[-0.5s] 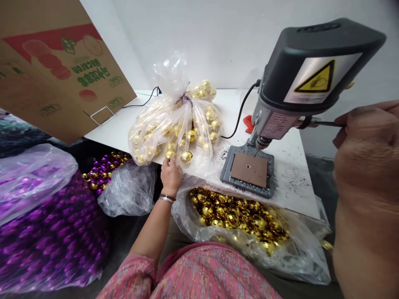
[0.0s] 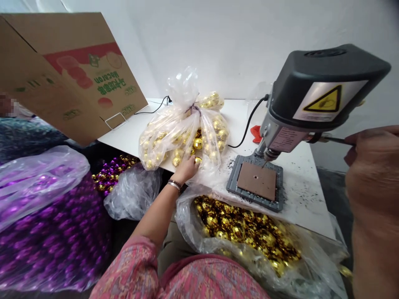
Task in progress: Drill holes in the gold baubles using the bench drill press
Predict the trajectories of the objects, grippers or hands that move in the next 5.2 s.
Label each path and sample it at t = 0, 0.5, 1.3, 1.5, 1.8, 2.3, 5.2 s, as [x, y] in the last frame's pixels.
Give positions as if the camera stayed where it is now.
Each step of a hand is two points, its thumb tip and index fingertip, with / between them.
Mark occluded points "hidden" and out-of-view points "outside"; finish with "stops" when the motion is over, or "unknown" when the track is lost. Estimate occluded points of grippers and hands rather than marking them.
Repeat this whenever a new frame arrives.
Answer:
gold bauble: [196, 162] [188, 154] [253, 166] [255, 166] [257, 167] [262, 171] hidden
left hand: [197, 162]/[198, 159] [190, 154]/[191, 154] [256, 170]/[249, 166] [258, 170]/[253, 168] [257, 173]/[253, 163] [261, 180]/[259, 164] [221, 145]/[220, 137]

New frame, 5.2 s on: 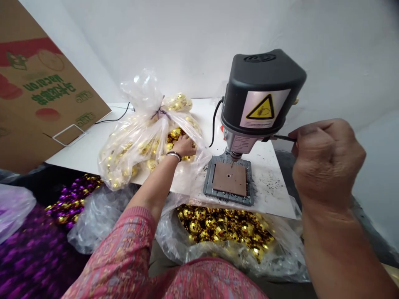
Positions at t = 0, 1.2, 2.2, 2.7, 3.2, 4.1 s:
drill press feed lever with red knob: [287, 139] [287, 140] [283, 122] [284, 123] [286, 125] [284, 153]
gold bauble: hidden [207, 187] [225, 171] [228, 169] stops
left hand: [195, 149]/[193, 141] [204, 189]/[206, 174] [227, 176]/[225, 166] [233, 177]/[230, 162] [234, 179]/[230, 163] [235, 180]/[231, 162]
right hand: [306, 128]/[294, 138] [311, 125]/[297, 139] [314, 65]/[317, 89] [315, 65]/[318, 91] [320, 75]/[327, 93] [288, 164]/[280, 160]

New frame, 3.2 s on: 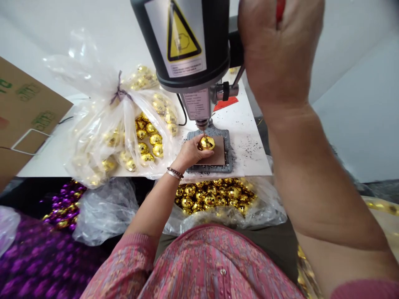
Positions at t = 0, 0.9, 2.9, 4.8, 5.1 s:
drill press feed lever with red knob: [239, 73] [239, 109] [242, 85] hidden [240, 85]
gold bauble: [158, 150] [158, 150] [158, 146] [206, 145] [208, 144]
left hand: [212, 152]/[208, 137] [213, 153]/[208, 136] [150, 141]/[161, 142] [211, 152]/[209, 138] [212, 153]/[209, 136]
right hand: outside/[272, 7] [243, 120]/[238, 118] [259, 48]/[269, 65] unknown

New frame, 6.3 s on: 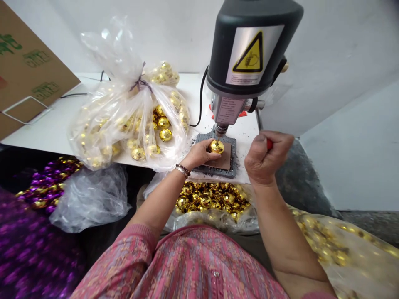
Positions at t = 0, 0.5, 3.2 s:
drill press feed lever with red knob: [261, 126] [272, 102] hidden
gold bauble: [217, 148] [202, 174] hidden
gold bauble: [166, 135] [166, 135] [215, 148]
left hand: [220, 156]/[219, 146] [203, 185]/[205, 164] [220, 155]/[217, 141]
right hand: [263, 134]/[261, 136] [295, 80]/[297, 91] unknown

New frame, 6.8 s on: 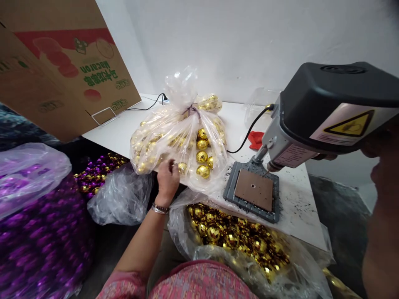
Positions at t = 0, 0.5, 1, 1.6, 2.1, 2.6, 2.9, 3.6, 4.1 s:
drill press feed lever with red knob: hidden hidden [357, 135] [350, 139] [356, 140] [352, 173] [346, 174] [356, 164] [354, 160]
gold bauble: [203, 172] [200, 169] [231, 188] [249, 176] [255, 181] [256, 181] [256, 182] [255, 183] hidden
left hand: [175, 165]/[175, 160] [204, 173]/[199, 161] [233, 192]/[230, 177] [255, 182]/[249, 172] [259, 192]/[256, 173] [260, 192]/[258, 179] [260, 192]/[258, 179] [259, 193]/[258, 179] [219, 227]/[223, 211]

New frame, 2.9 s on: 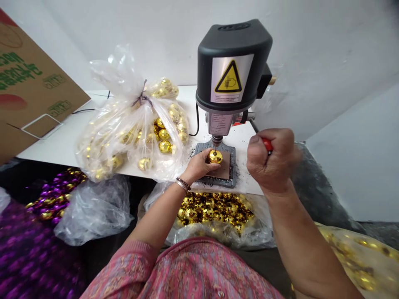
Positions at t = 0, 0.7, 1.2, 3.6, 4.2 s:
drill press feed lever with red knob: [258, 131] [257, 120] [260, 118] hidden [258, 129]
left hand: [219, 166]/[217, 155] [218, 167]/[217, 155] [186, 207]/[189, 192] [219, 165]/[217, 151] [219, 166]/[218, 153]
right hand: [251, 137]/[252, 138] [267, 116]/[266, 123] [274, 101]/[279, 111] unknown

